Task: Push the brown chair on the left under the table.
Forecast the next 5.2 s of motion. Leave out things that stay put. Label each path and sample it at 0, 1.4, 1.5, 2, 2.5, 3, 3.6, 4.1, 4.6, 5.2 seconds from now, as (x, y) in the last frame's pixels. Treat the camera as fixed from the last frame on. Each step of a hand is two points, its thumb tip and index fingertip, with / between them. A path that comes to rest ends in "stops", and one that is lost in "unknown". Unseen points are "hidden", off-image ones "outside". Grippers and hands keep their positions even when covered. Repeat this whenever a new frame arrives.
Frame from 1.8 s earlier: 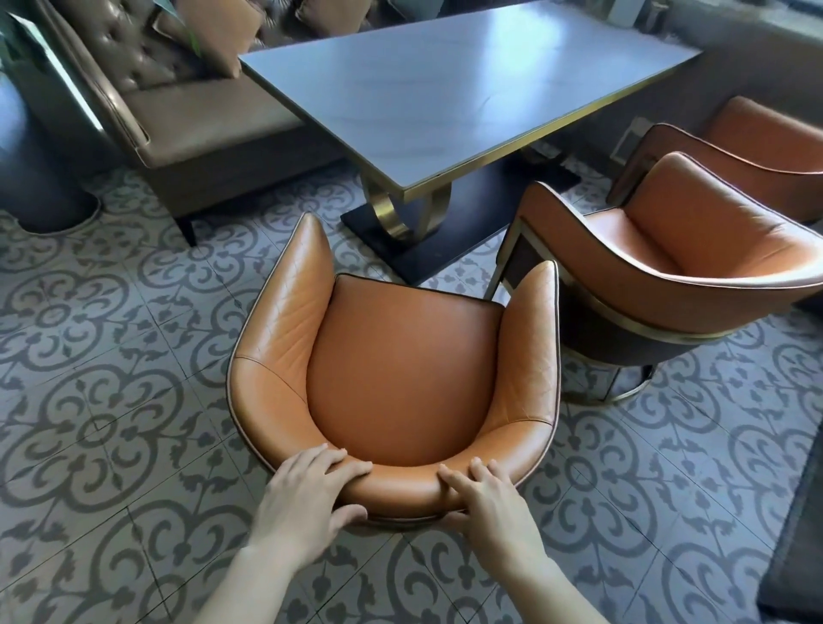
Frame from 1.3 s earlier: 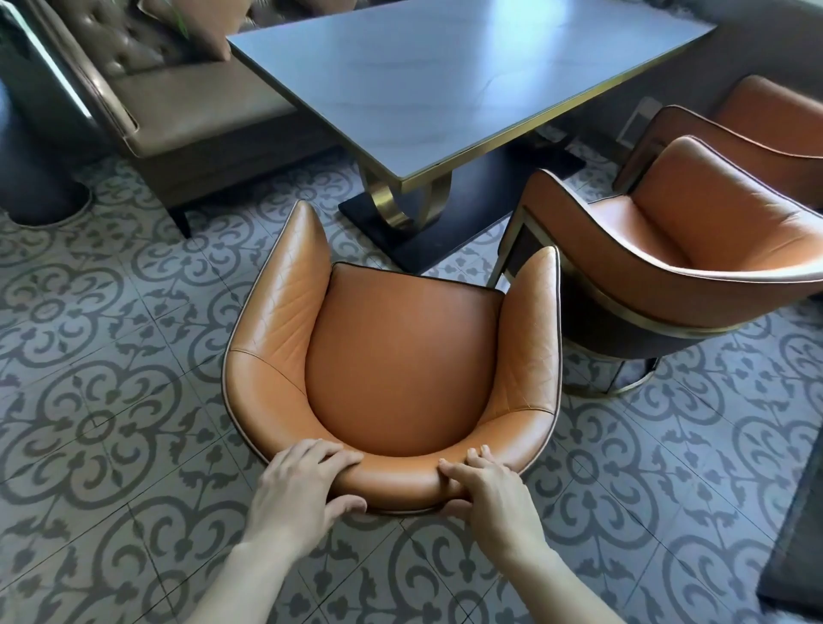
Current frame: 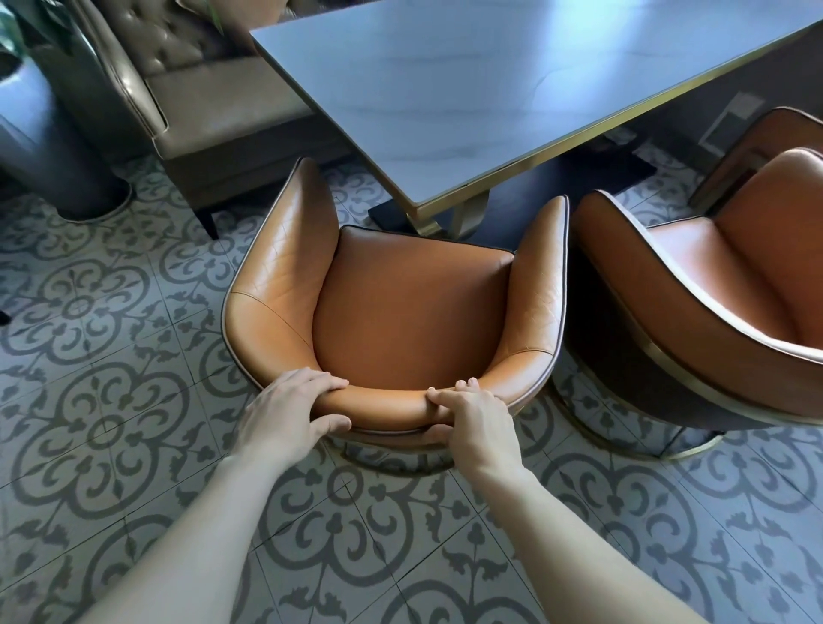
brown leather armchair: (714, 296) (714, 296) (714, 296) (714, 296) (714, 296) (714, 296) (714, 296) (732, 310) (719, 297) (670, 243)
left hand: (348, 413)/(345, 375) (777, 529)/(644, 360) outside/(764, 366) outside outside outside outside outside outside outside
right hand: (426, 429)/(425, 390) outside outside outside outside outside outside outside outside outside

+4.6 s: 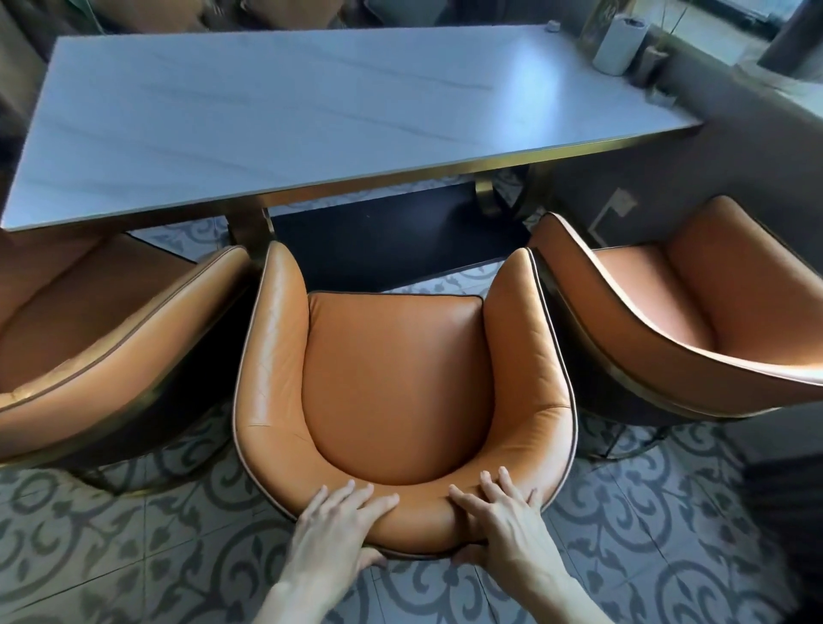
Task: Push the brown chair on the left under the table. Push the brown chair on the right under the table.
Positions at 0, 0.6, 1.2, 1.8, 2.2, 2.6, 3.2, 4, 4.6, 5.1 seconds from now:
brown leather armchair: (401, 392) (405, 324) (422, 292) (394, 294) stops
left hand: (388, 545)/(401, 481) (412, 393)/(418, 348) (449, 349)/(453, 308) (487, 321)/(455, 272) (566, 326)/(528, 253) (731, 332)/(681, 250) outside/(816, 235) outside/(822, 248) outside outside
right hand: (456, 552)/(450, 477) (471, 393)/(458, 349) (500, 347)/(492, 301) (513, 316)/(524, 277) (613, 323)/(627, 272) (796, 329)/(782, 280) outside outside outside outside

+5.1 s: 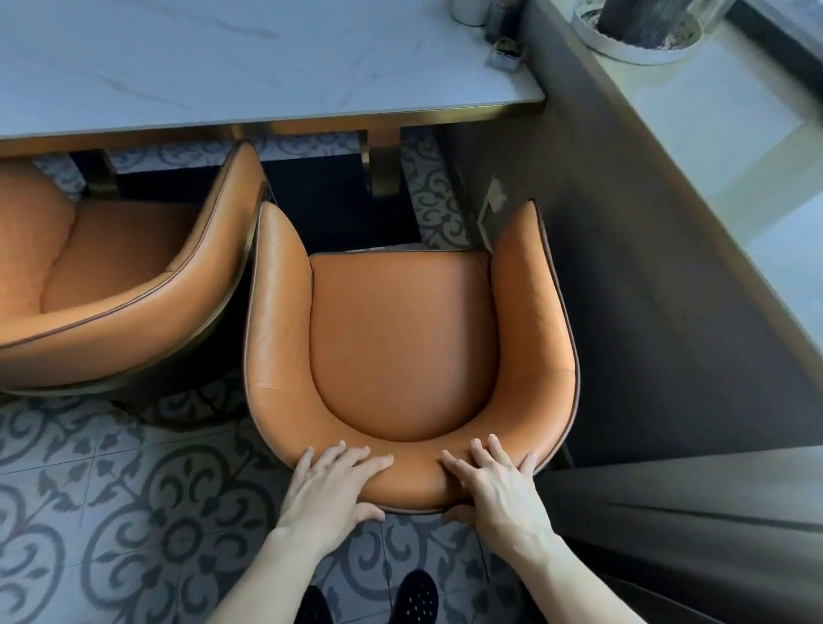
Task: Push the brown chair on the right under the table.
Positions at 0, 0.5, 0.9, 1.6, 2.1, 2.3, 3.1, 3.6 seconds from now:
brown leather armchair: (406, 350) (406, 330) (406, 296) (398, 237) (401, 233) (401, 234) (416, 229) (420, 229)
left hand: (385, 505)/(390, 445) (387, 457)/(390, 404) (385, 389)/(387, 345) (372, 285)/(376, 250) (382, 276)/(378, 237) (382, 279)/(377, 244) (425, 272)/(410, 252) (439, 269)/(421, 252)
right hand: (448, 507)/(446, 443) (444, 464)/(440, 408) (436, 395)/(434, 347) (414, 292)/(418, 257) (424, 296)/(427, 250) (453, 298)/(441, 253) (483, 276)/(468, 239) (493, 270)/(478, 234)

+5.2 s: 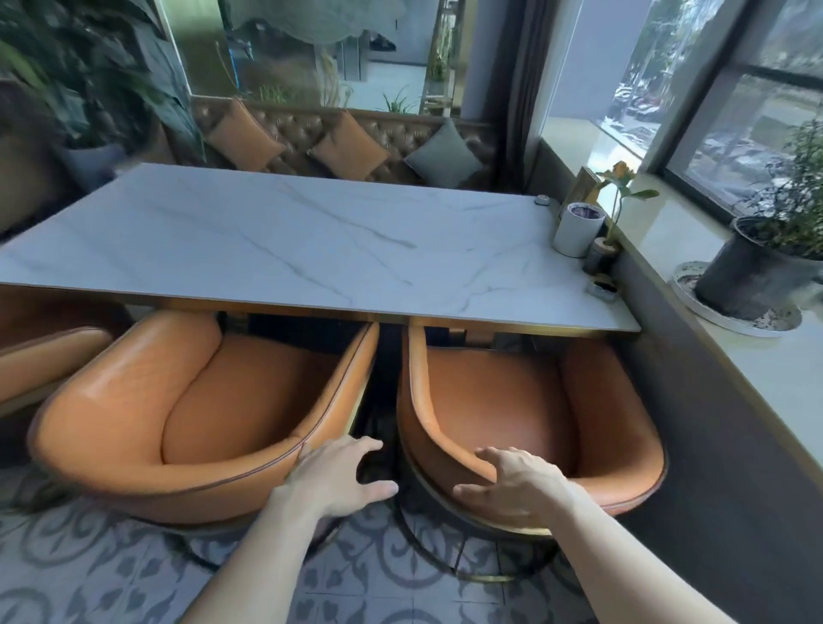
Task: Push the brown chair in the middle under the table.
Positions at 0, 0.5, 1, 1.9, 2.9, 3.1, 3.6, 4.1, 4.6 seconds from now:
brown leather armchair: (225, 412) (225, 412) (225, 412) (225, 412) (233, 408) (240, 405) (253, 400) stops
left hand: (396, 483)/(382, 438) (215, 443)/(206, 391) (131, 399)/(128, 349) (61, 469)/(111, 421) (75, 470)/(126, 438) (96, 464)/(141, 434) (142, 459)/(172, 425) (147, 461)/(172, 427) (153, 467)/(171, 428)
right hand: (449, 490)/(475, 449) (277, 449)/(315, 406) (188, 403)/(231, 370) (97, 498)/(161, 440) (147, 494)/(177, 444) (168, 488)/(193, 440) (202, 472)/(222, 426) stops

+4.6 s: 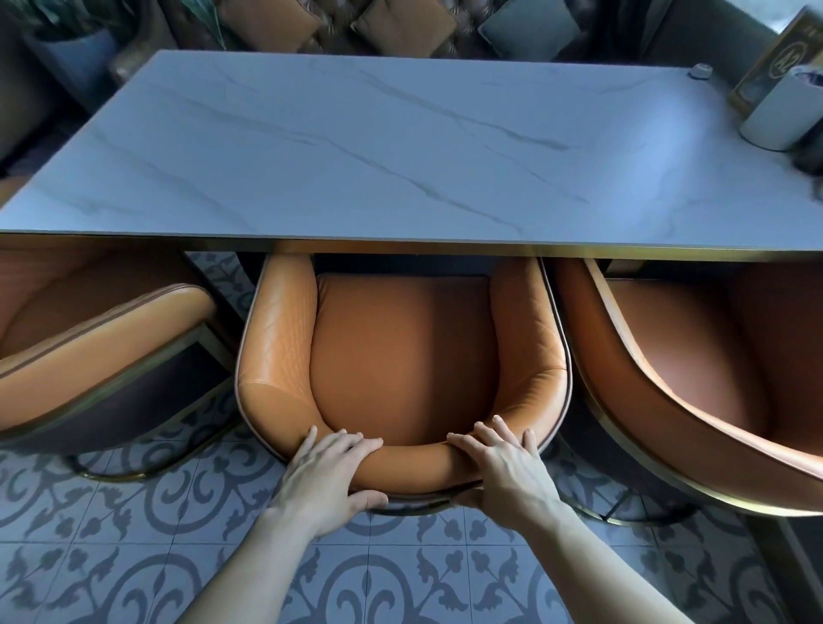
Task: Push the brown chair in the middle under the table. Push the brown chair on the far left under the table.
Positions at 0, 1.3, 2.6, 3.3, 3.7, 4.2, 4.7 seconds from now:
brown leather armchair: (93, 345) (93, 345) (93, 345) (93, 345) (101, 329) (95, 337) (106, 360)
brown leather armchair: (404, 363) (429, 370) stops
left hand: (390, 491)/(380, 429) outside outside outside outside outside outside
right hand: (450, 494)/(449, 425) outside/(84, 426) outside outside outside outside outside

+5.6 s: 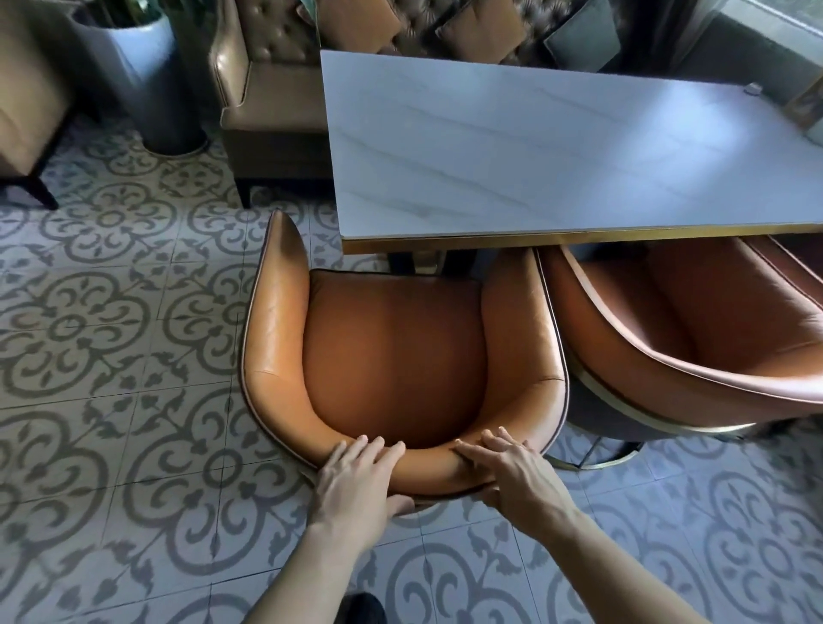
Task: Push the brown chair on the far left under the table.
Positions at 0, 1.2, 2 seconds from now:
left hand: (414, 487)/(405, 430) (465, 501)/(445, 444) (469, 480)/(454, 429)
right hand: (472, 488)/(452, 431) (516, 465)/(493, 420) (523, 466)/(499, 427)

